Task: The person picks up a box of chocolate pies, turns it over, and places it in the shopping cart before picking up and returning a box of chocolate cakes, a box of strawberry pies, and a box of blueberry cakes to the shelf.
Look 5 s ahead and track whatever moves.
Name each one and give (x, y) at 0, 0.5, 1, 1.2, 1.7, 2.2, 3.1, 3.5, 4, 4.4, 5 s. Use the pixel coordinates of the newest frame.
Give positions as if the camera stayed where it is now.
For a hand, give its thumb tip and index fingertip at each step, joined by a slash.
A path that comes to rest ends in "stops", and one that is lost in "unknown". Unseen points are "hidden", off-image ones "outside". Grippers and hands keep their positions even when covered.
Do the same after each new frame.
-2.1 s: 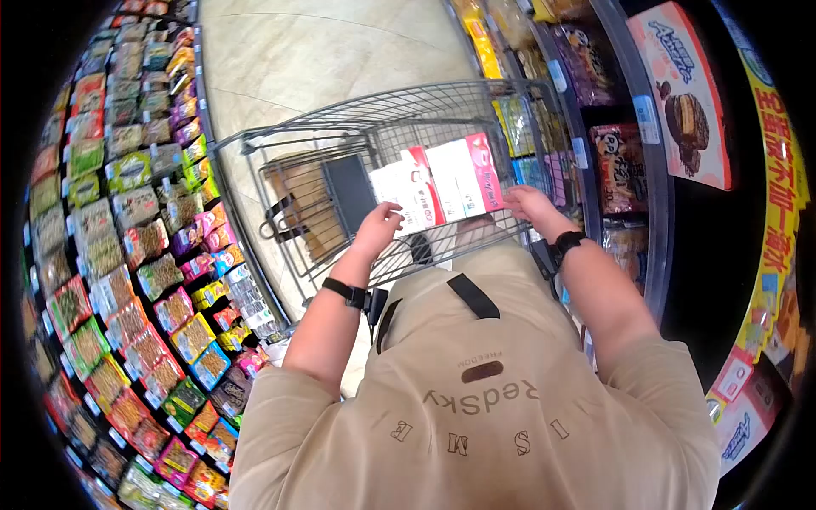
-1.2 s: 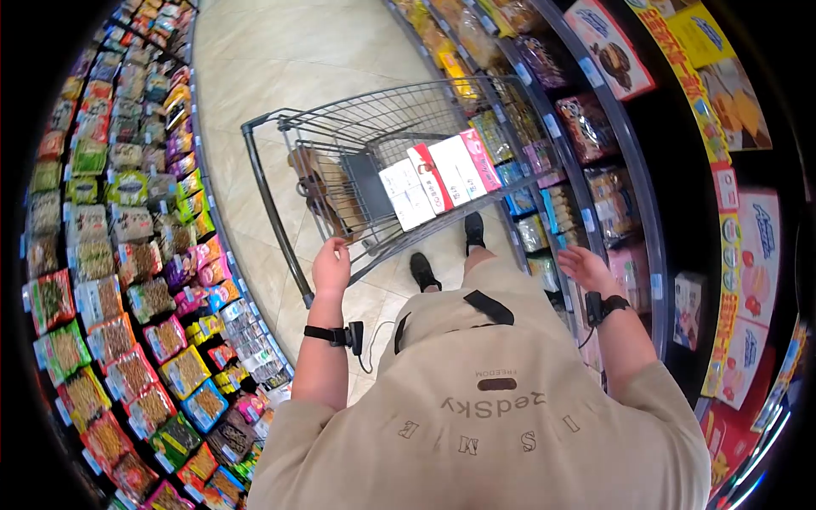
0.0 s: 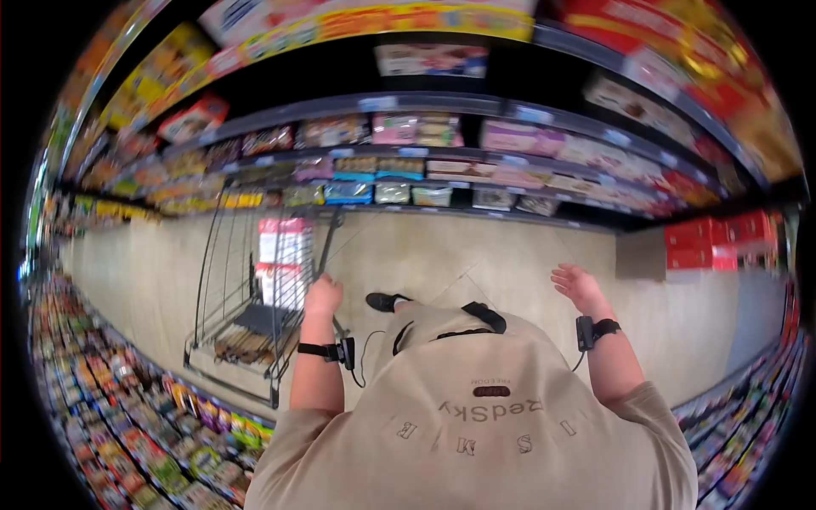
dark green chocolate pie box: hidden (729, 178) (729, 178) (729, 178) (729, 178) (729, 178) (729, 178) (729, 183) (725, 186) (728, 187) (720, 225)
left hand: (336, 282)/(327, 279) (509, 242)/(503, 235) (591, 226)/(587, 219) (628, 219)/(624, 213) (673, 204)/(672, 203) (715, 218)/(718, 217) (732, 196)/(734, 191) (736, 180)/(738, 170) (734, 182)/(739, 176) (731, 189)/(735, 173) (728, 228)/(733, 212)
right hand: (568, 264)/(558, 263) (632, 366)/(624, 359) (634, 383)/(629, 376) (646, 378)/(642, 371) (681, 340)/(678, 334) (695, 339)/(692, 333) (733, 267)/(731, 260) (750, 216)/(750, 207) (746, 193)/(747, 180) (747, 198)/(749, 185) (736, 232)/(740, 214)

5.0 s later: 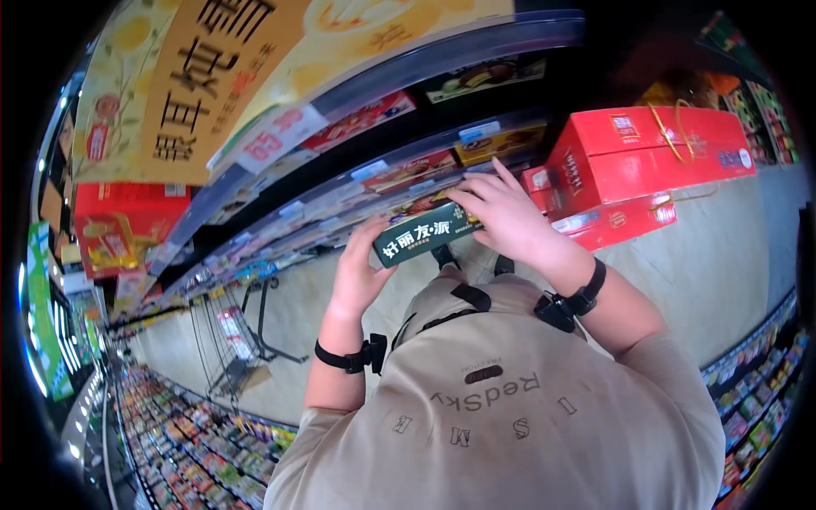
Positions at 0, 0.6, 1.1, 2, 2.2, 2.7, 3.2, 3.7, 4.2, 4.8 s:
dark green chocolate pie box: (433, 229) (361, 302) (296, 375) (258, 389) (233, 382) (216, 365) (207, 370) (197, 380) (193, 374) (186, 347)
left hand: (395, 256)/(387, 221) (333, 344)/(313, 319) (276, 401)/(268, 388) (260, 417)/(257, 411) (241, 408)/(238, 405) (221, 389)/(218, 386) (215, 389)/(211, 384) (202, 393)/(198, 388) (195, 385)/(194, 380) (185, 349)/(187, 348)
right hand: (480, 226)/(452, 192) (385, 295)/(363, 266) (267, 361)/(260, 343) (226, 378)/(228, 374) (208, 374)/(207, 371) (195, 355)/(193, 353) (189, 367)/(187, 363) (183, 380)/(180, 376) (180, 374)/(179, 370) (173, 345)/(170, 341)

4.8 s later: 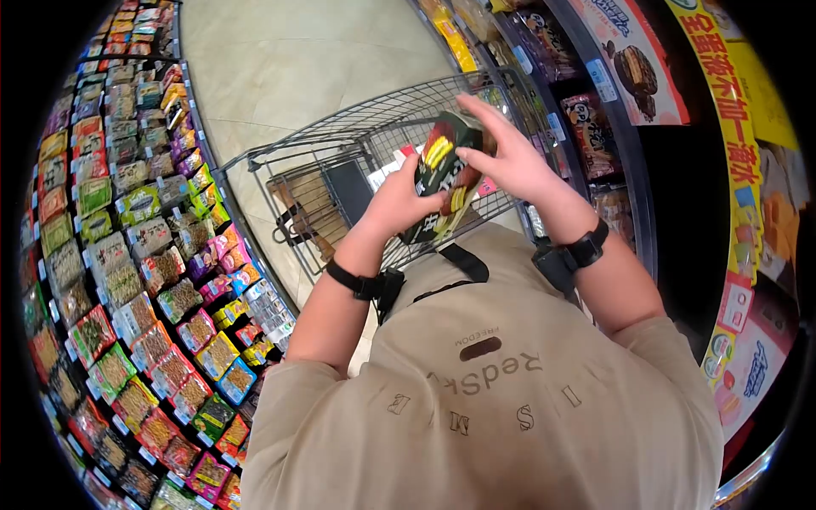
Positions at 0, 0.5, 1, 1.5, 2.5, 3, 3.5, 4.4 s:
dark green chocolate pie box: (442, 176) (480, 130) (487, 149) stops
red and white chocolate cake box: (407, 156) (407, 156) (407, 156) (417, 176) (416, 181) (438, 303) (477, 338) (567, 396)
left hand: (446, 193)/(426, 158) (495, 133)/(469, 128) (494, 160)/(481, 154) (423, 170)/(397, 166) (420, 183)/(396, 159) (421, 325)/(440, 299) (428, 324)/(431, 290) (571, 390)/(569, 371)
right hand: (464, 148)/(461, 97) (482, 131)/(488, 125) (486, 146)/(496, 146) (434, 155)/(435, 148) (442, 179)/(454, 143) (457, 325)/(472, 287) (521, 375)/(525, 352) (586, 429)/(570, 415)

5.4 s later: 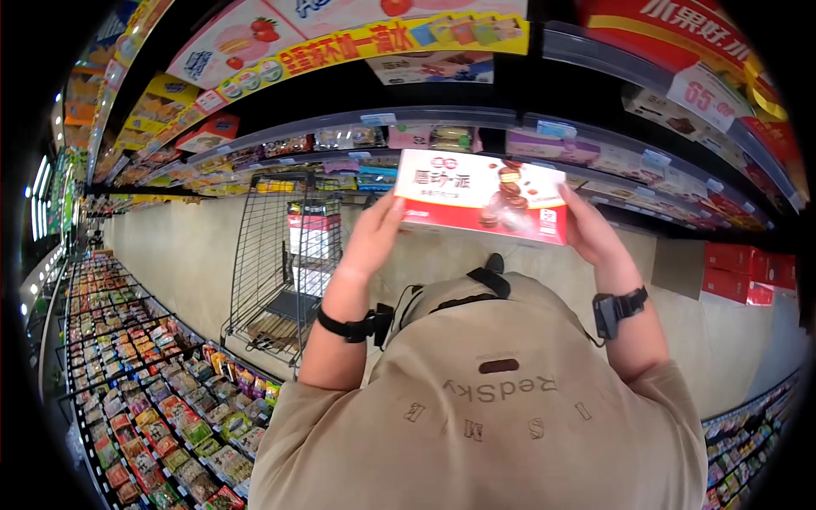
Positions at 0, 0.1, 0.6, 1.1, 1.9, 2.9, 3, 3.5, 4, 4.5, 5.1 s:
red and white chocolate cake box: (481, 196) (474, 196) (482, 202) (517, 206) (561, 199) (502, 206) (503, 201) (533, 188) (548, 192) (553, 207) (571, 150)
left hand: (400, 200)/(405, 183) (391, 202)/(395, 182) (401, 204)/(407, 195) (441, 187)/(445, 189) (485, 166)/(490, 150) (417, 186)/(427, 186) (421, 183)/(431, 180) (462, 163)/(465, 151) (483, 165)/(484, 147) (494, 183)/(493, 158) (513, 160)/(501, 110)
right hand: (564, 180)/(539, 187) (562, 180)/(536, 185) (560, 179)/(537, 194) (596, 201)/(568, 214) (638, 218)/(609, 214) (573, 183)/(551, 194) (574, 181)/(551, 190) (604, 179)/(582, 180) (617, 192)/(598, 190) (619, 212)/(600, 212) (629, 183)/(634, 157)

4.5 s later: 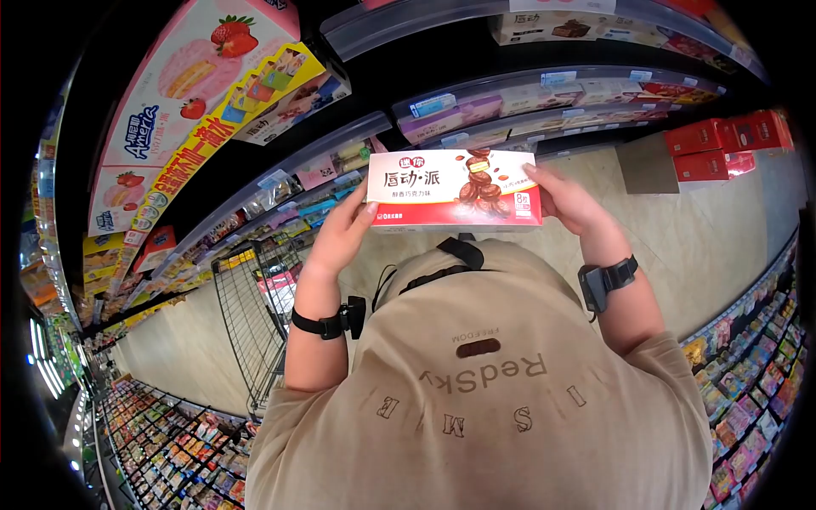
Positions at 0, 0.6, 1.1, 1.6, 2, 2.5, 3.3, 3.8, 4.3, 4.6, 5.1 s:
red and white chocolate cake box: (454, 190) (441, 126) (428, 66) (424, 72) (425, 69) (416, 67) stops
left hand: (376, 202)/(372, 173) (379, 173)/(346, 130) (384, 94)/(370, 85) (372, 112)/(360, 88) (367, 122)/(351, 96) (344, 152)/(345, 138) (284, 281)/(283, 268) (265, 365)/(261, 356) (274, 398)/(271, 391) (285, 398)/(282, 392) (283, 398)/(281, 392)
right hand: (528, 162)/(513, 167) (523, 127)/(522, 93) (492, 64)/(500, 24) (499, 84)/(501, 45) (510, 85)/(508, 56) (574, 167)/(562, 154) (452, 199)/(448, 193) (318, 270)/(319, 260) (277, 332)/(280, 321) (279, 334)/(283, 322) (273, 322)/(278, 314)

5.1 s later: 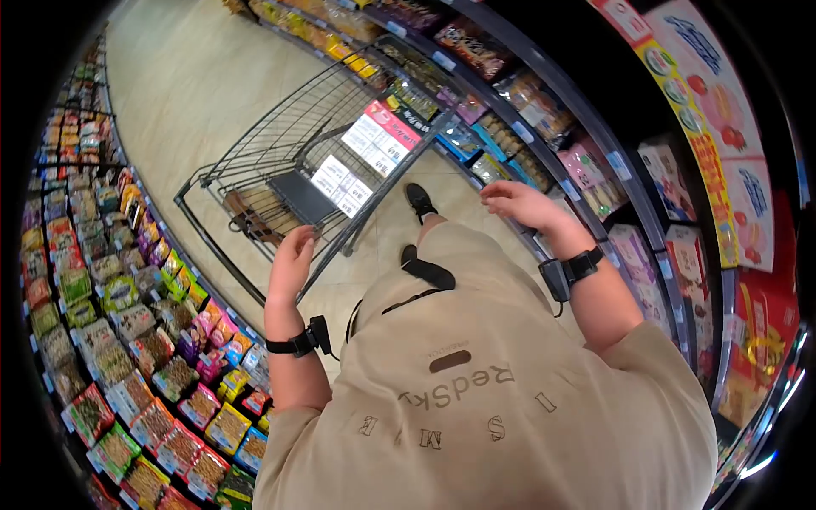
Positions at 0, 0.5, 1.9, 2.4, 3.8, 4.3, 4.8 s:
pink strawberry pie box: (393, 125) (393, 125) (390, 125) (384, 119) (293, 183) (456, 243) (603, 328)
left hand: (310, 237)/(310, 226) (312, 221)/(310, 211) (376, 110)/(366, 107) (367, 102)/(360, 99) (286, 175)/(256, 135) (455, 250)/(477, 199) (601, 309)/(608, 285)
right hand: (488, 199)/(482, 193) (457, 142)/(452, 142) (398, 125)/(398, 128) (397, 120)/(394, 123) (382, 171)/(381, 155) (477, 257)/(489, 221) (637, 342)/(628, 331)

